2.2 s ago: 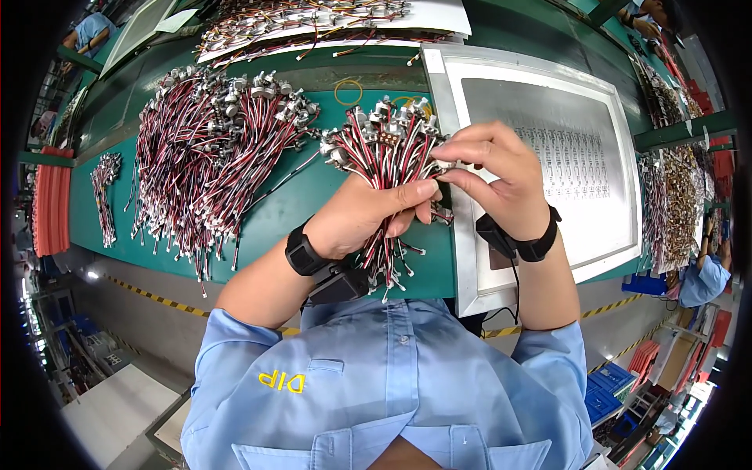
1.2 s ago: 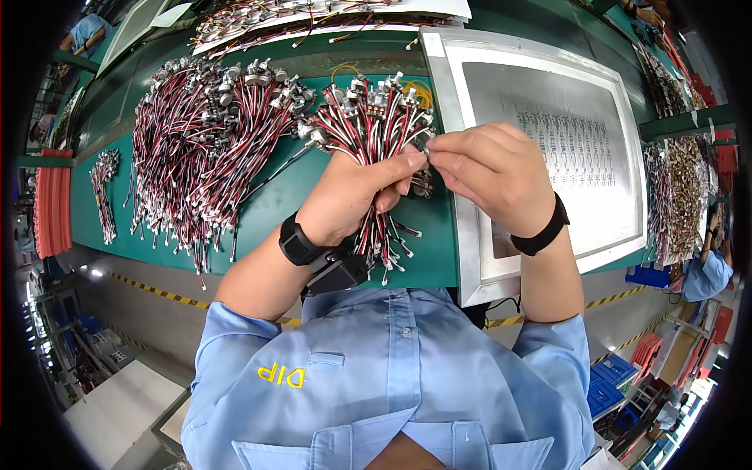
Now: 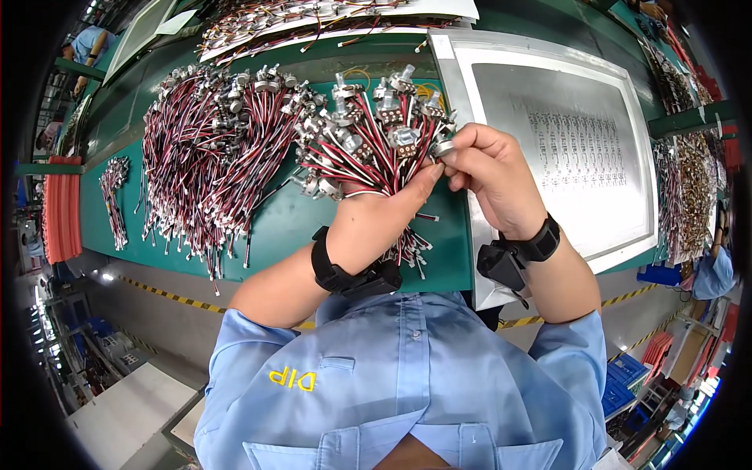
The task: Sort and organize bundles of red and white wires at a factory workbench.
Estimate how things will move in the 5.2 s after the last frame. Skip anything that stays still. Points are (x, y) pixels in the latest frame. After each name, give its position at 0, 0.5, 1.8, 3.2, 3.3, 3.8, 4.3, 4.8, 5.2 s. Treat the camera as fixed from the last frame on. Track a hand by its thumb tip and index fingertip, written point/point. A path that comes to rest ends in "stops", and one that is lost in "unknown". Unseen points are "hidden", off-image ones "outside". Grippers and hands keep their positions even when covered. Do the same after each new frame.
bundle of red, white and black potentiometer wires: (378, 170) (385, 167) (384, 162) (396, 193) (396, 193) (388, 198) (386, 163) stops
single wire lead with potentiometer: hidden hidden hidden hidden hidden hidden (442, 159) (437, 171) (438, 173)
left hand: (432, 173)/(429, 169) (433, 174)/(428, 173) (427, 160)/(430, 163) (420, 158)/(436, 171) (419, 157)/(435, 171) (417, 156)/(430, 174) (431, 160)/(434, 160) (432, 171)/(429, 167) (429, 173)/(429, 171)
right hand: (451, 151)/(450, 151) (449, 155)/(452, 155) (451, 157)/(449, 155) (452, 160)/(457, 159) (453, 164)/(456, 162) (459, 157)/(454, 139) (457, 167)/(452, 147) (457, 175)/(453, 161) (458, 175)/(454, 161)

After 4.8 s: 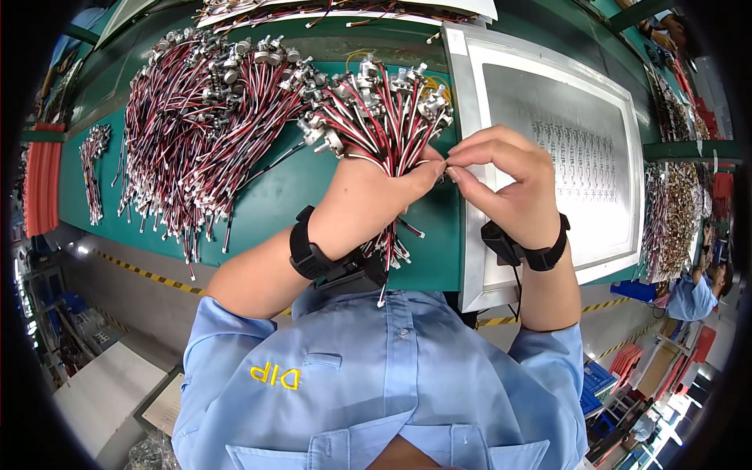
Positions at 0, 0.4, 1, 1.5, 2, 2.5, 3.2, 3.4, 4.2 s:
single wire lead with potentiometer: (442, 169) (443, 171) (440, 173) (450, 164) (449, 165) (450, 163) (451, 167) (454, 168) (536, 287)
left hand: (436, 168)/(433, 164) (434, 170)/(433, 167) (439, 170)/(436, 166) (438, 167)/(435, 169) (438, 172)/(434, 161) (439, 175)/(435, 165) (439, 176)/(438, 162) (440, 177)/(441, 164) (411, 117)/(431, 135)
right hand: (461, 176)/(460, 161) (463, 175)/(462, 161) (468, 169)/(467, 162) (506, 180)/(514, 180) (463, 188)/(468, 167) (471, 184)/(465, 174) (474, 184)/(468, 169) (465, 174)/(471, 149) (555, 284)/(575, 265)

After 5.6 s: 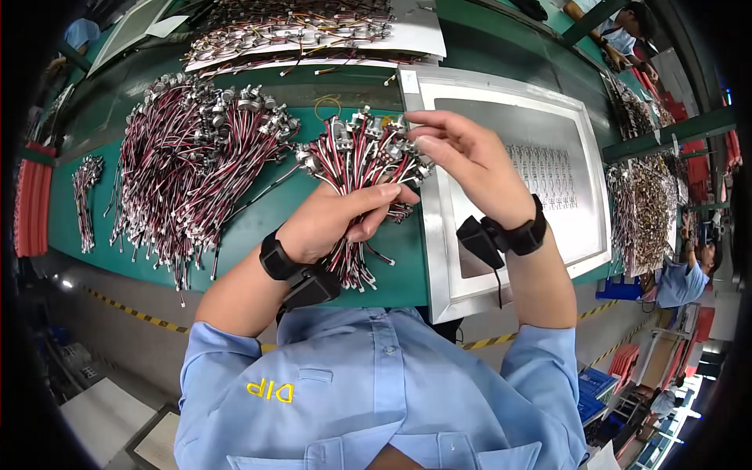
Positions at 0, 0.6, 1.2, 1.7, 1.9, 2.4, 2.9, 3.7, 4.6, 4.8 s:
bundle of red, white and black potentiometer wires: (360, 186) (343, 179) (343, 180) (343, 178) (344, 177) (348, 176) (360, 192) (348, 180) (358, 193) (354, 189)
left hand: (391, 186)/(409, 201) (384, 176)/(396, 184) unknown
right hand: (431, 148)/(423, 131) (435, 170)/(427, 151) (432, 172)/(417, 161) (434, 187)/(430, 163) (436, 190)/(434, 160) (448, 228)/(444, 212) (433, 183)/(432, 162) (435, 192)/(436, 158) (434, 174)/(424, 163) (435, 174)/(425, 165)

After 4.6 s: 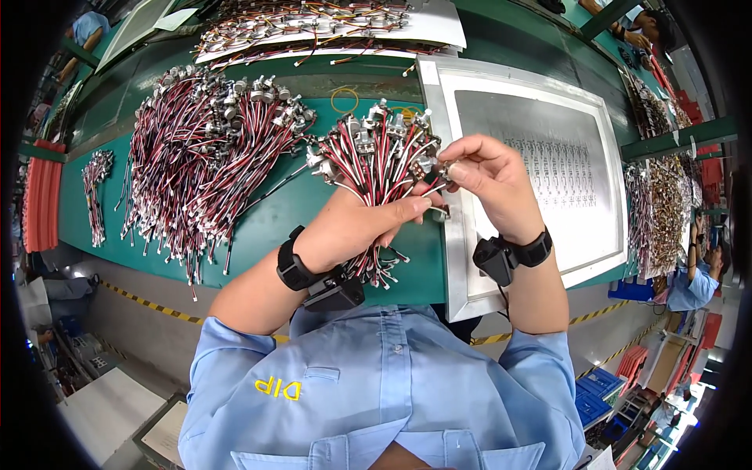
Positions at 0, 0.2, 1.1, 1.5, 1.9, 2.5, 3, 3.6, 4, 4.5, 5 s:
bundle of red, white and black potentiometer wires: (376, 186) (372, 182) (368, 173) (407, 185) (381, 180) (358, 181) (366, 171) (368, 172) (372, 176) (367, 173) (365, 172)
left hand: (422, 196)/(425, 192) (421, 185)/(425, 190) (412, 177)/(418, 183) (440, 181)/(440, 195) (422, 180)/(423, 189) (404, 178)/(405, 183) (398, 156)/(416, 168) (422, 191)/(417, 185) (422, 198)/(415, 187) (414, 190)/(408, 188) (411, 174)/(414, 182)
right hand: (456, 167)/(444, 156) (456, 167)/(445, 158) (460, 169)/(447, 156) (486, 188)/(484, 176) (466, 196)/(469, 179) (455, 200)/(448, 163) (455, 232)/(453, 222) (452, 195)/(450, 186) (450, 202)/(445, 196) (476, 232)/(483, 220) (442, 189)/(443, 153)

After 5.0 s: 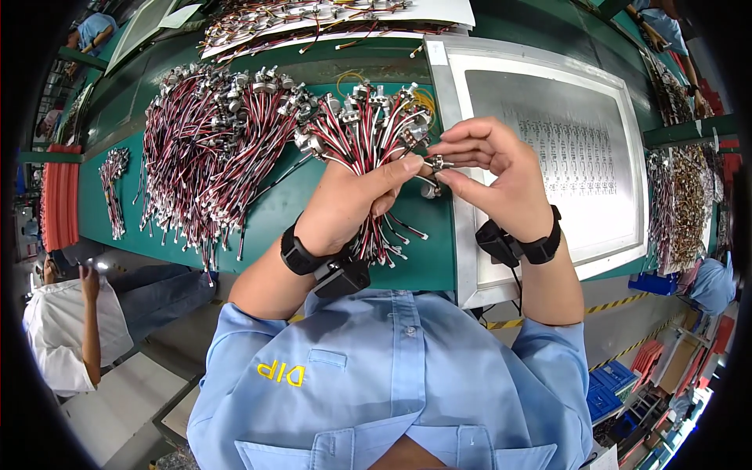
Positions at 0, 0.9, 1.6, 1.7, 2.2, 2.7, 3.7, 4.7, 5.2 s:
bundle of red, white and black potentiometer wires: (367, 160) (364, 161) (363, 166) (364, 166) (376, 175) (371, 173) (368, 169) (367, 182) (367, 175)
left hand: (414, 161)/(419, 169) (394, 146)/(417, 156) (418, 173)/(410, 165) (420, 175)/(411, 167) (433, 184)/(425, 174) (423, 182)/(416, 173) (412, 173)/(400, 161) (368, 131)/(405, 163) (373, 140)/(396, 174)
right hand: (446, 176)/(447, 139) (462, 194)/(460, 148) (441, 168)/(447, 146) (439, 166)/(445, 146) (448, 164)/(450, 155) (448, 165)/(447, 151) (438, 181)/(443, 172) (468, 223)/(464, 211) (450, 167)/(452, 138)

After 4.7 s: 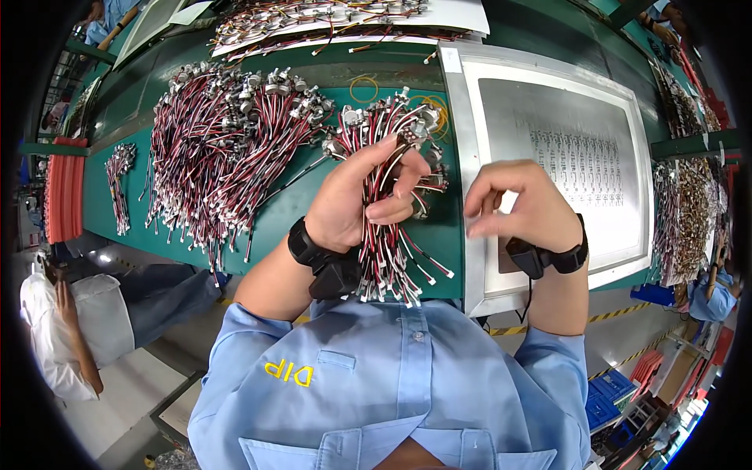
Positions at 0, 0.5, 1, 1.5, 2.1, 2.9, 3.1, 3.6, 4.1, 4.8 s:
bundle of red, white and black potentiometer wires: (381, 188) (382, 181) (375, 175) (370, 168) (385, 171) (383, 177) (383, 177) (383, 177) (390, 181) (377, 169)
left hand: (384, 136)/(420, 171) (388, 147)/(411, 182) (398, 163)/(407, 176) (406, 171)/(403, 168) (430, 183)/(443, 174) (432, 192)/(437, 198) (433, 194)/(434, 197) (420, 167)/(445, 196) (432, 178)/(447, 199) (414, 160)/(435, 175)
right hand: (479, 232)/(476, 221) (464, 176)/(467, 147) (481, 179)/(488, 145) (497, 175)/(498, 141) (495, 223)/(485, 205) (472, 180)/(467, 159) (476, 182)/(472, 160) (485, 235)/(467, 206) (475, 172)/(477, 133) (468, 187)/(475, 148)

